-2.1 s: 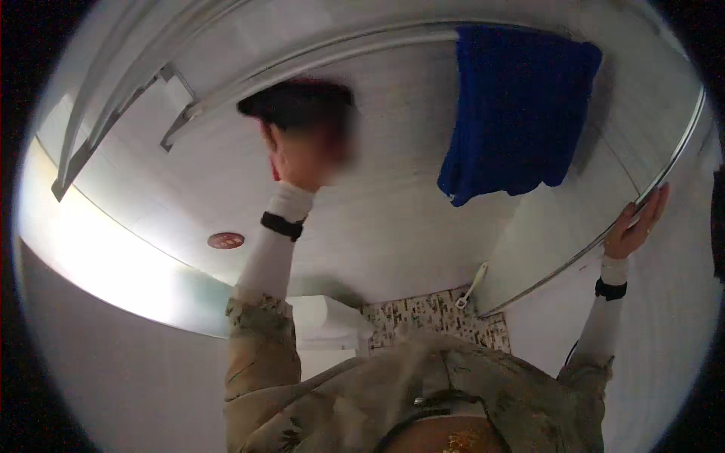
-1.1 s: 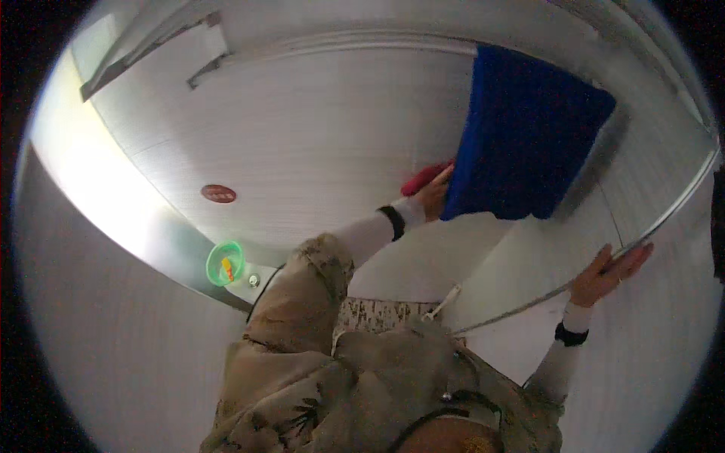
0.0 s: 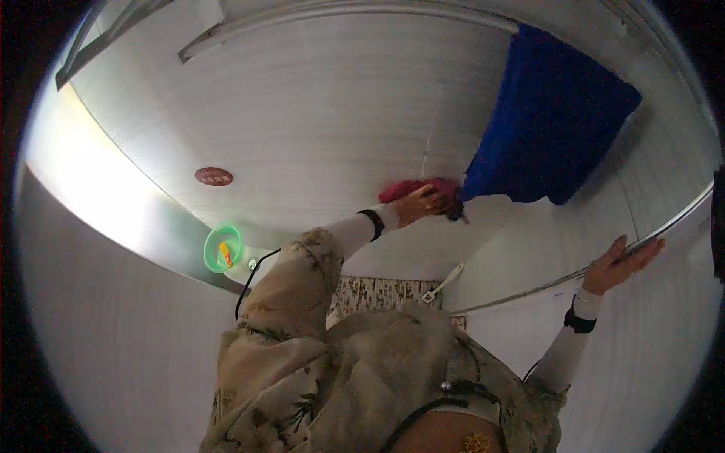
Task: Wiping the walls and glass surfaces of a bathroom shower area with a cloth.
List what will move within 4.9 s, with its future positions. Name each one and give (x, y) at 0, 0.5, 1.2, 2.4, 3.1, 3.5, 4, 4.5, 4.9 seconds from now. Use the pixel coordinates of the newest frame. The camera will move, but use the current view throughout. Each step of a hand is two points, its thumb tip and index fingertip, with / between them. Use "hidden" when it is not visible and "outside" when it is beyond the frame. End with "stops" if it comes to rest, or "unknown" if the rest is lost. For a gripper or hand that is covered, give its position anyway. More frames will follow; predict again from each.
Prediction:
red and black cleaning cloth: (421, 193) (358, 148) (462, 226) (346, 183) (401, 198) (416, 195) (338, 193) (220, 135) (236, 97)
left hand: (419, 202)/(438, 200) (381, 180)/(379, 156) (468, 243)/(479, 235) (340, 208)/(342, 194) (391, 235)/(397, 217) (399, 232)/(409, 214) (313, 241)/(302, 206) (270, 268)/(248, 240) (267, 268)/(248, 239)
right hand: (626, 234)/(656, 237) (625, 239)/(659, 250) (614, 241)/(649, 248) (459, 243)/(470, 228) (395, 224)/(391, 216) (414, 212)/(410, 204) (336, 195)/(328, 203) (221, 108)/(214, 131) (230, 122)/(217, 96)

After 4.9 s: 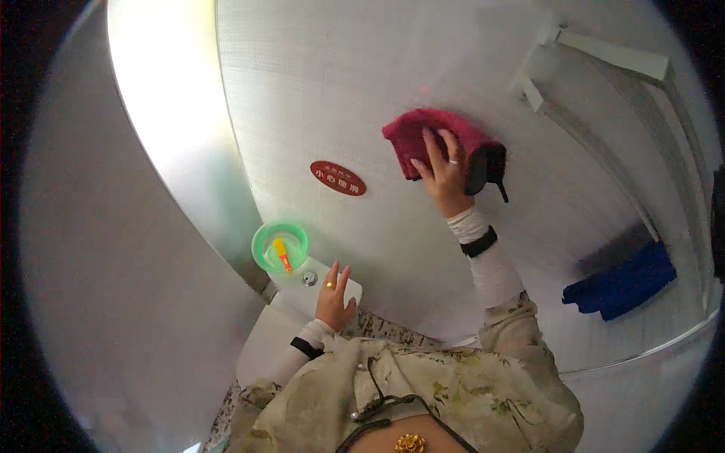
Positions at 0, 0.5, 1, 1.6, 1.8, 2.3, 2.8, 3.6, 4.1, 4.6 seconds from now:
red and black cleaning cloth: (444, 145) (453, 109) (371, 92) (456, 123) (465, 140) (446, 15) (415, 194) (358, 130) (343, 182) (377, 180)
left hand: (350, 299)/(346, 266) (346, 306)/(340, 274) (345, 301)/(339, 268) (454, 231)/(446, 177) (474, 178)/(453, 132) (480, 57)/(474, 9) (427, 220)/(433, 187) (403, 157)/(362, 111) (380, 189)/(371, 185) (412, 205)/(394, 168)
right hand: (416, 158)/(427, 129) (418, 134)/(422, 98) (367, 119)/(358, 90) (439, 154)/(443, 117) (474, 178)/(474, 150) (497, 185)/(492, 165) (491, 178)/(489, 162) (505, 181)/(500, 167) stops

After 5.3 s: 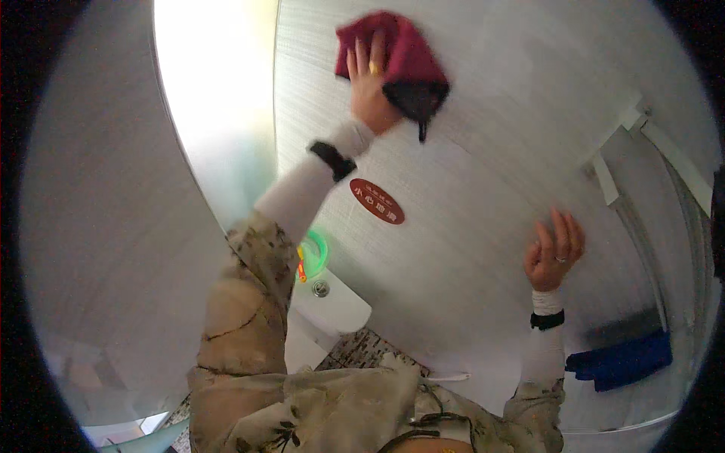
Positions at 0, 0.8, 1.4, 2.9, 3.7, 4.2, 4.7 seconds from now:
red and black cleaning cloth: (392, 63) (342, 167) (485, 217) (194, 186) (187, 61) (263, 168) (288, 4)
left hand: (422, 94)/(407, 48) (373, 175)/(372, 176) (467, 237)/(505, 224) (128, 149)/(127, 109) stops
right hand: (543, 241)/(543, 224) (549, 246)/(551, 229) (530, 237)/(542, 216) (190, 210)/(200, 175) (166, 89)/(186, 52) (259, 159)/(271, 156) outside

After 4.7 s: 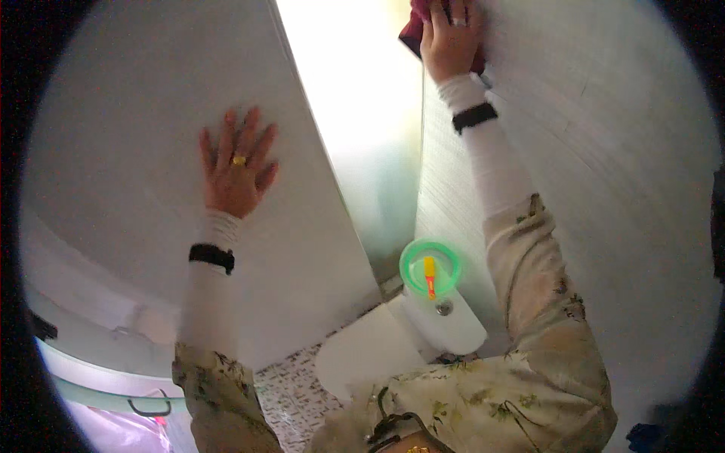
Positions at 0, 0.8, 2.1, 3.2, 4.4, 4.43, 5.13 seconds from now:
red and black cleaning cloth: (436, 28) (421, 207) (358, 193) (323, 161) (363, 258) (363, 259) (304, 189)
left hand: (274, 159)/(275, 123) (270, 160)/(272, 120) (271, 155)/(268, 118) (278, 160)/(273, 122) (275, 156)/(265, 115) (277, 155)/(267, 113) (245, 200)/(247, 165)
right hand: (425, 19)/(431, 0) (416, 211)/(416, 205) (351, 180)/(345, 186) (323, 186)/(313, 169) (361, 254)/(365, 241) (362, 254)/(366, 243) (277, 210)/(298, 185)

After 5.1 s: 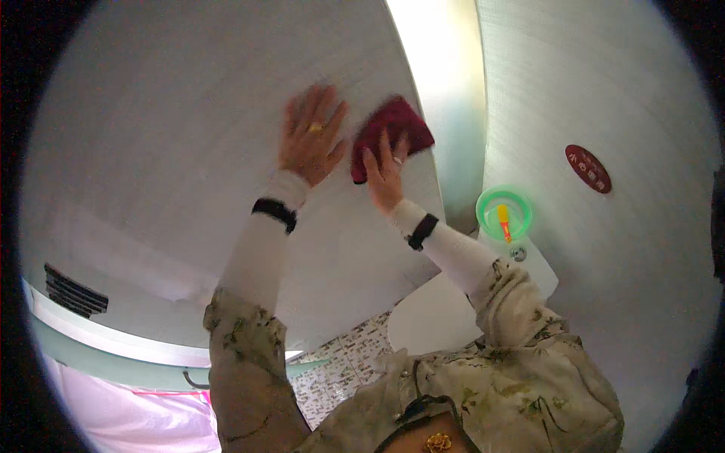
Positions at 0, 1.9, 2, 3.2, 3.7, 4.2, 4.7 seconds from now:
red and black cleaning cloth: (390, 134) (309, 96) (320, 77) (401, 167) (369, 174) (335, 183) (395, 260)
left hand: (338, 141)/(342, 106) (276, 187)/(269, 155) (277, 188)/(270, 155) (276, 186)/(270, 155) (279, 189)/(271, 155) (274, 186)/(262, 152) (277, 182)/(265, 148)
right hand: (366, 154)/(383, 132) (307, 126)/(302, 92) (312, 105)/(313, 69) (391, 175)/(412, 153) (356, 190)/(365, 163) (327, 207)/(324, 184) (392, 252)/(406, 240)

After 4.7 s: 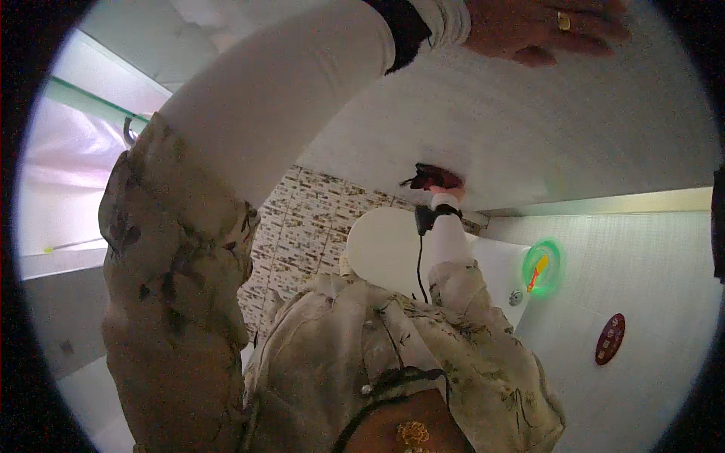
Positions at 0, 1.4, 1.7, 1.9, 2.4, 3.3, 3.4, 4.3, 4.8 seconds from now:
red and black cleaning cloth: (435, 178) (442, 166) (434, 173) (437, 161) (493, 72) (648, 146) (648, 149) hidden hidden
right hand: (442, 171)/(458, 174) (438, 185)/(429, 174) (428, 184)/(424, 174) (440, 182)/(435, 171) (436, 72)/(476, 61) (636, 123)/(659, 145) (643, 121)/(663, 148) unknown

